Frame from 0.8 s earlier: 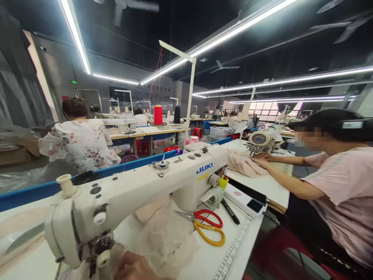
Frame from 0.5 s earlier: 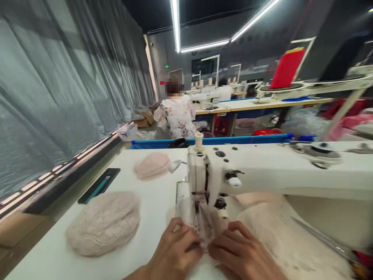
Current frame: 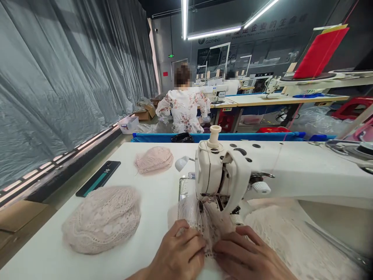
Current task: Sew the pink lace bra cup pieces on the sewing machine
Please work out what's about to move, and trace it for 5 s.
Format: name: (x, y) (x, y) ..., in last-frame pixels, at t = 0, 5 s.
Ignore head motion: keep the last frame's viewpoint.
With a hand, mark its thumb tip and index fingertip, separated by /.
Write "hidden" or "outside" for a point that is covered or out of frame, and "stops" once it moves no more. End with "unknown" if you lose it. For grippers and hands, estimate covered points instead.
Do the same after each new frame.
pink lace bra cup piece: (203, 222) outside

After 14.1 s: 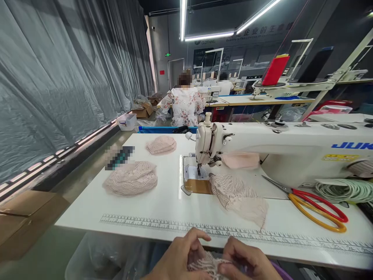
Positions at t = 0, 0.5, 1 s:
pink lace bra cup piece: (209, 266) outside outside
left hand: outside/(210, 247) outside/(214, 273) outside

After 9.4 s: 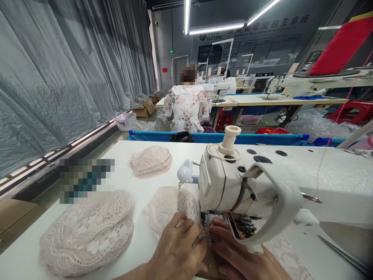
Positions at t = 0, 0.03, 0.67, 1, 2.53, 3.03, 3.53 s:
left hand: (215, 259)/(206, 240) (215, 260)/(206, 240) (218, 258)/(209, 239) (216, 259)/(205, 241) (213, 251)/(205, 242) (214, 251)/(207, 242) (213, 254)/(205, 242)

